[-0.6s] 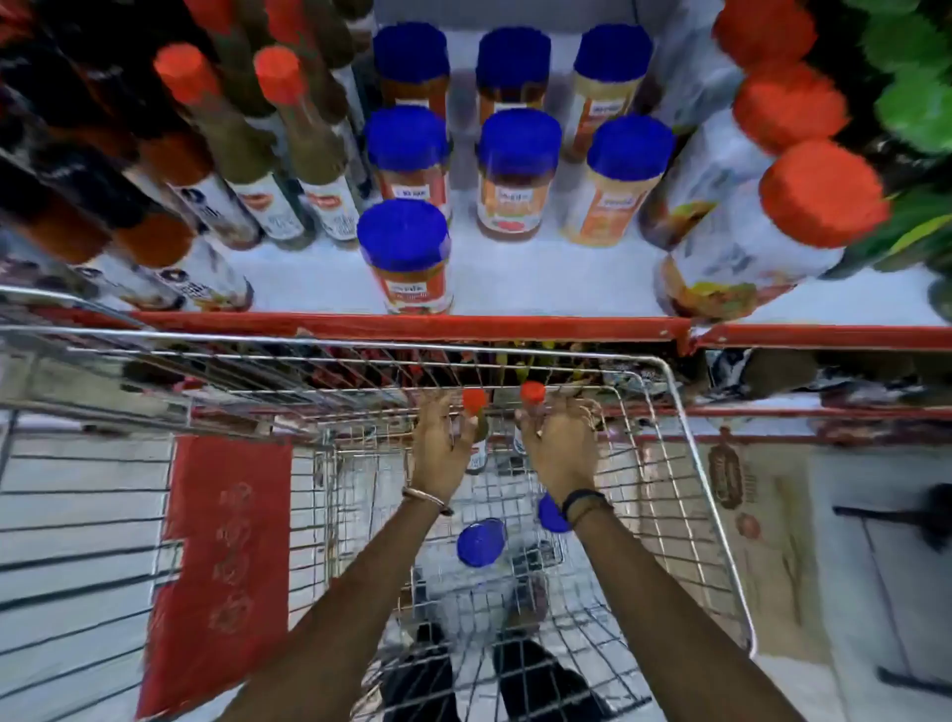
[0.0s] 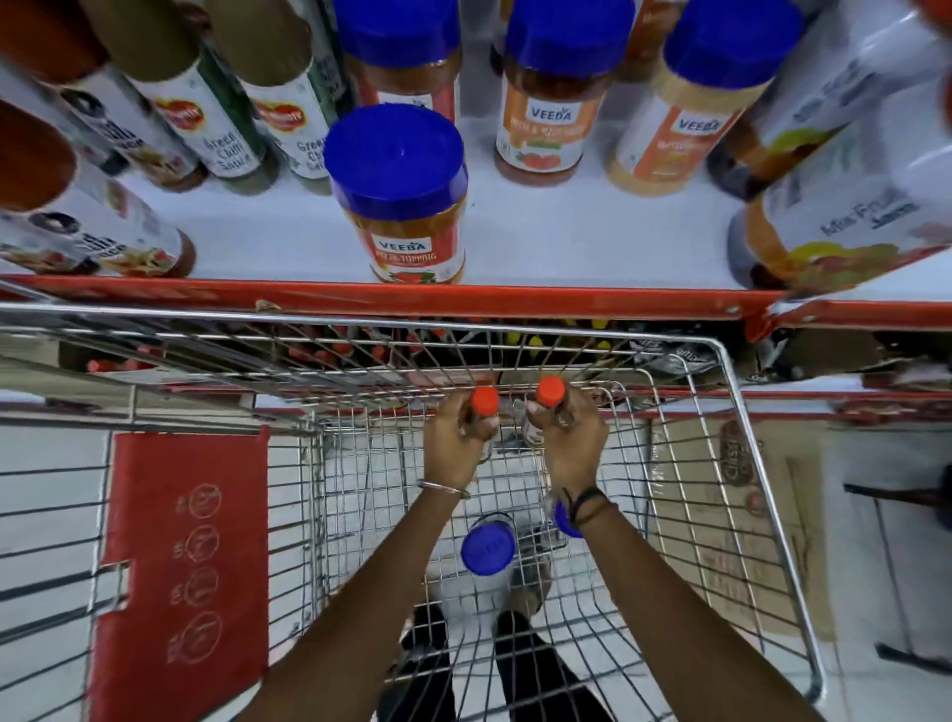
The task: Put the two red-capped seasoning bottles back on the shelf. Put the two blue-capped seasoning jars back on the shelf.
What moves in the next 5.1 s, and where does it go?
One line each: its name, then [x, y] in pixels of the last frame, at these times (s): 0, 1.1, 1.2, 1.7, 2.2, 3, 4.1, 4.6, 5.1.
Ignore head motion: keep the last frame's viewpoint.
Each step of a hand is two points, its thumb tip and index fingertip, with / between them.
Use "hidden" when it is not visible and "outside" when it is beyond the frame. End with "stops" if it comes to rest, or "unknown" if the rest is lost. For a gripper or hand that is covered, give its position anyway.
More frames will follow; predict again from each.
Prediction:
red-capped green sauce bottle: [482, 418] outside outside [114, 144] [141, 149] stops
red-capped green sauce bottle: [544, 411] [126, 110] [147, 90] [252, 138] [271, 136] stops
blue-capped seasoning jar: [489, 545] [489, 545] [489, 545] [489, 545] [489, 545] [497, 545] [672, 203] [611, 192] [571, 193]
blue-capped pale seasoning jar: [567, 517] [567, 517] [567, 517] [567, 517] [567, 517] [570, 511] [814, 194] [696, 207] [710, 208]
right hand: [529, 408]/[540, 393] outside outside [163, 97]/[229, 12] [267, 245]/[331, 108] [594, 542]/[564, 485] [842, 268]/[896, 68] [724, 240]/[711, 113] [642, 195]/[674, 53]

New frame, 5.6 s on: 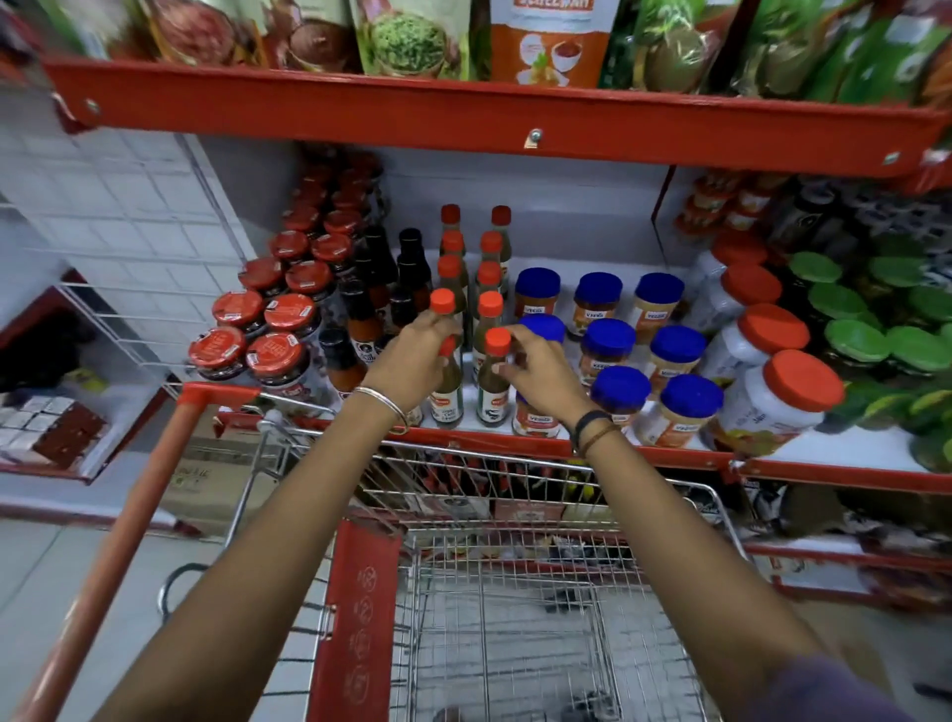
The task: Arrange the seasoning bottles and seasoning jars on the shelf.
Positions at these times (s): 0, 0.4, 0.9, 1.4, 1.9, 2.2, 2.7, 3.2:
left hand: [435, 362]/[458, 327] [451, 359]/[448, 314] [437, 367]/[445, 334] [446, 378]/[441, 330] [624, 433]/[603, 402] [606, 401]/[594, 383] [603, 405]/[601, 396] [705, 406]/[662, 397]
right hand: [496, 367]/[495, 332] [484, 369]/[492, 340] [475, 371]/[487, 349] [485, 372]/[507, 346] [655, 433]/[651, 412] [681, 415]/[643, 398] [700, 428]/[645, 411] [782, 422]/[716, 399]

